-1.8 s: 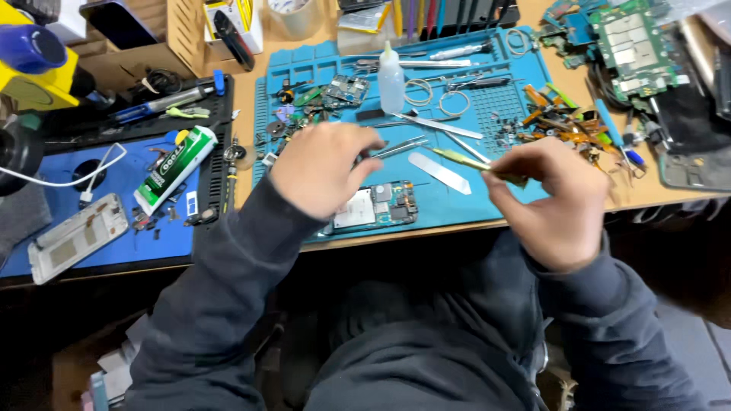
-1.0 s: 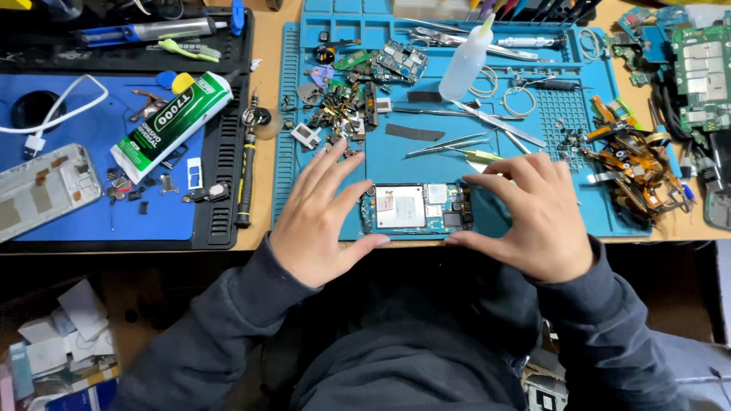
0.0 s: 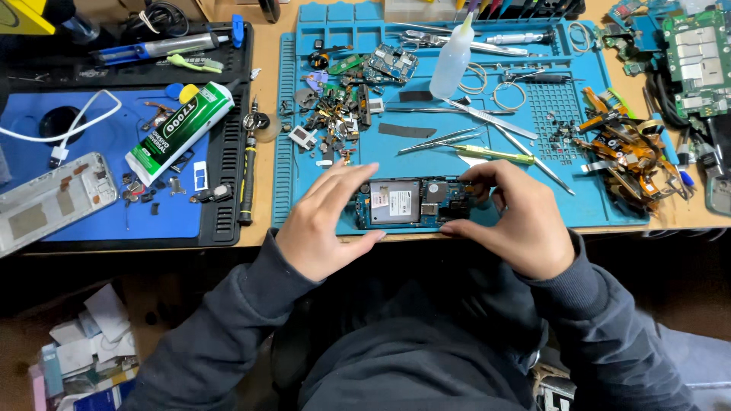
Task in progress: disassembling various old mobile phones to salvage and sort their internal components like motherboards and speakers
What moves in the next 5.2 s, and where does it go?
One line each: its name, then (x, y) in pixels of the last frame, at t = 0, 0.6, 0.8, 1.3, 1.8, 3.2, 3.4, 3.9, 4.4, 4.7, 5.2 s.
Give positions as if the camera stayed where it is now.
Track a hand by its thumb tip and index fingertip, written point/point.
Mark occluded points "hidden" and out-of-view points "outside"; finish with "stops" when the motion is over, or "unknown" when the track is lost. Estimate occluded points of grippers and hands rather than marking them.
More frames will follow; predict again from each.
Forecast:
black phone chassis: (416, 202) (412, 207) (411, 209) (414, 209) (413, 213) (409, 212) (408, 214) (418, 213) (412, 211) (413, 210) (428, 212)
teal phone motherboard: (445, 201) (442, 206) (441, 207) (444, 210) (445, 217) (730, 104) outside (725, 56) (710, 51) (710, 51) hidden
left hand: (383, 229)/(375, 168) (395, 233)/(389, 181) (393, 231)/(392, 183) (392, 226)/(392, 183) (394, 226)/(392, 182) (394, 239)/(382, 182) (390, 239)/(380, 181) (402, 237)/(391, 182) (400, 237)/(371, 167) (403, 238)/(372, 171) (381, 227)/(379, 205)
right hand: (445, 227)/(465, 179) (456, 188)/(460, 182) (450, 187)/(454, 181) (457, 191)/(461, 193) (461, 202)/(455, 197) (723, 117)/(723, 115) outside outside (722, 77)/(716, 59) (417, 249)/(426, 171) (441, 228)/(432, 178)

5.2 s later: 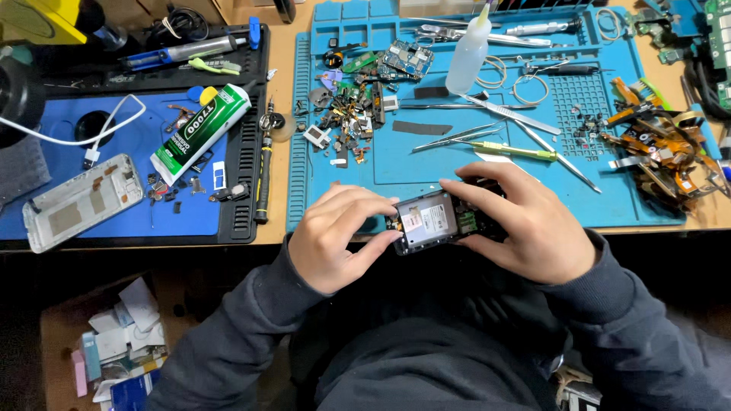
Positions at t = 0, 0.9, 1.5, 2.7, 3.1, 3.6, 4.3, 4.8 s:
black phone chassis: (443, 217) (450, 247) (449, 238) (413, 213) (412, 269) (414, 262) (389, 203) (394, 197)
small round vibration motor: hidden hidden hidden hidden (356, 295) (362, 296) (444, 194) (442, 191)
left hand: (396, 233)/(394, 210) (395, 245)/(407, 257) (383, 230)/(394, 238) (398, 234)/(390, 233) (396, 244)/(400, 238) (396, 240)/(400, 232) (410, 238)/(408, 231) (404, 226)/(408, 223)
right hand: (457, 232)/(448, 183) (468, 240)/(463, 226) (474, 230)/(463, 223) (477, 228)/(439, 208) (462, 258)/(454, 260) (470, 252)/(454, 255) (538, 159)/(549, 159) (463, 132)/(457, 129)

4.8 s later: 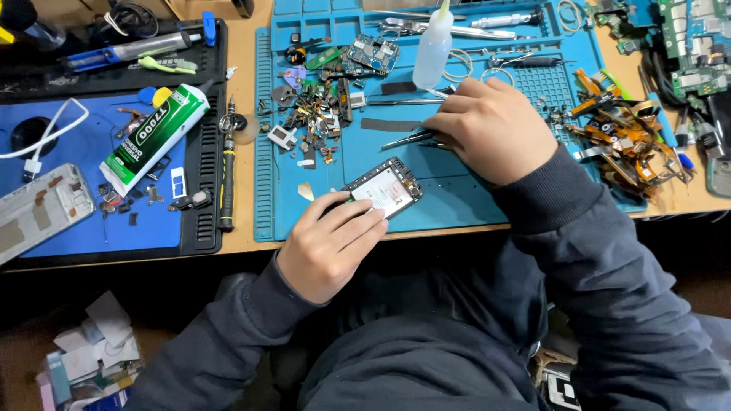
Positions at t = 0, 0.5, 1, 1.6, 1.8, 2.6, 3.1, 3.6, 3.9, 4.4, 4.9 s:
curved metal tweezers: (420, 137) (502, 85) (484, 167) (491, 166) (490, 166) (458, 184) (469, 178) (485, 183) (472, 190) (490, 193) (493, 193)
small round vibration motor: (417, 192) (408, 199) (412, 198) (415, 206) (415, 206) (415, 210) (416, 212) (418, 210) (420, 212) hidden hidden
left hand: (379, 230)/(384, 227) (374, 236)/(379, 230) (391, 225)/(386, 195) (388, 219)/(384, 206) (388, 216)/(385, 209) (389, 226)/(393, 212) (388, 228)/(397, 211) (388, 229)/(399, 209) (397, 227)/(400, 210) (421, 210)/(407, 210) (403, 194)/(410, 209)
right hand: (436, 129)/(430, 126) (507, 112)/(524, 97) (477, 187)/(498, 179) (490, 188)/(517, 167) (488, 190)/(515, 171) (447, 199)/(457, 187) (461, 190)/(489, 176) (470, 195)/(498, 183) (457, 201)/(474, 191) (472, 201)/(507, 194) (472, 200)/(505, 196)

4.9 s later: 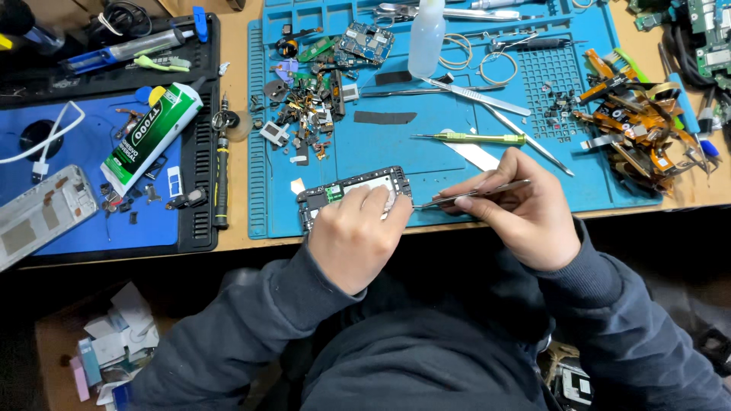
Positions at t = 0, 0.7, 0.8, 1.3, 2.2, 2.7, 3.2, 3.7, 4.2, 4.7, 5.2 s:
curved metal tweezers: (473, 195) (474, 194) (471, 196) (477, 187) (499, 186) (475, 187) (464, 192) (461, 196) (424, 236) (464, 236) (475, 192)
left hand: (387, 194)/(395, 210) (383, 196)/(380, 202) (375, 193)/(376, 194) (270, 95)/(266, 105) (391, 242)/(374, 176) (393, 235)/(395, 195) (392, 235)/(393, 197) stops
right hand: (460, 200)/(494, 196) (460, 201)/(495, 195) (459, 202)/(493, 195) (471, 191)/(497, 186) (488, 187)/(503, 176) (455, 185)/(479, 170) (439, 193)/(473, 177) (436, 197)/(479, 187) (420, 255)/(434, 249) (444, 243)/(463, 237) (458, 189)/(495, 182)

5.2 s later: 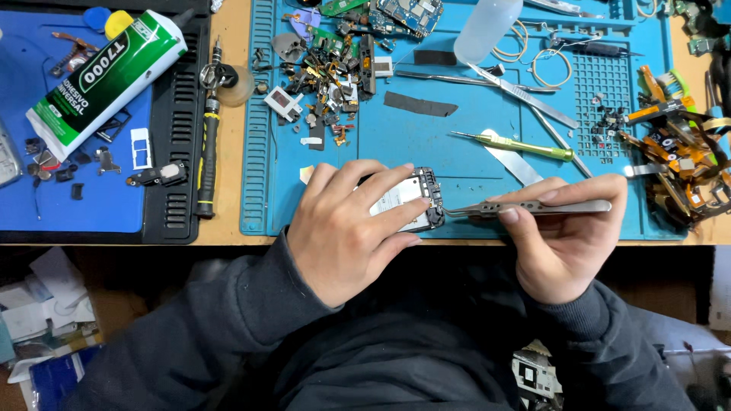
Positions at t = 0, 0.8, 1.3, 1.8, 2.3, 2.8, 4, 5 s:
curved metal tweezers: (528, 209) (519, 194) (520, 197) (525, 201) (522, 200) (494, 60) (722, 141) (585, 205)
left hand: (416, 238)/(426, 203) (416, 239)/(426, 205) (420, 239)/(426, 206) (416, 237)/(424, 205) (418, 238)/(423, 204) (417, 238)/(414, 205) (406, 233)/(410, 207) (401, 254)/(395, 173)
right hand: (508, 202)/(555, 202) (499, 190)/(543, 183) (499, 194)/(539, 183) (499, 194)/(546, 191) (504, 191)/(550, 189) (446, 51)/(491, 49) (693, 123)/outside (554, 192)/(597, 208)

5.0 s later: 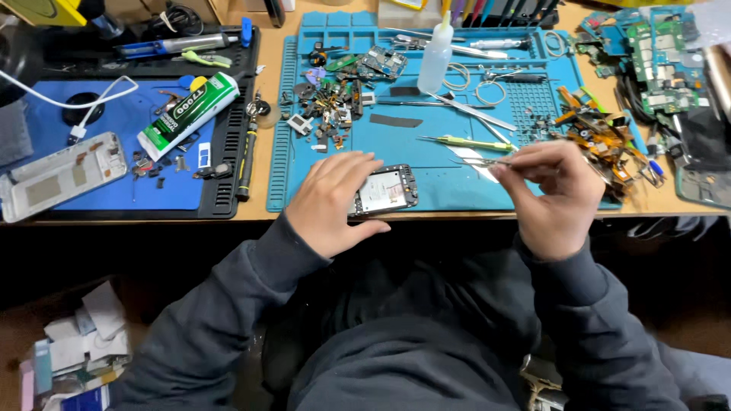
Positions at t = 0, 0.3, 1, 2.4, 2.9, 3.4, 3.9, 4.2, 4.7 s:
black phone chassis: (368, 193) (369, 192) (372, 192) (382, 229) (364, 215) (373, 190) (367, 183) stops
curved metal tweezers: (508, 164) (465, 171) (448, 161) (448, 161) (448, 161) (455, 164) (446, 173) stops
left hand: (389, 228)/(380, 164) (373, 233)/(355, 152) (367, 221)/(357, 164) (362, 223)/(361, 224) (396, 244)/(403, 186) (387, 228)/(411, 173) (394, 225)/(403, 172) (392, 224)/(400, 169) (391, 226)/(398, 167)
right hand: (492, 163)/(520, 168) (461, 171)/(479, 179) (414, 212)/(424, 178) (437, 248)/(436, 220) (430, 222)/(429, 196) (452, 167)/(461, 164) (452, 176)/(460, 161) (491, 111)/(501, 100) (478, 104)/(490, 109)

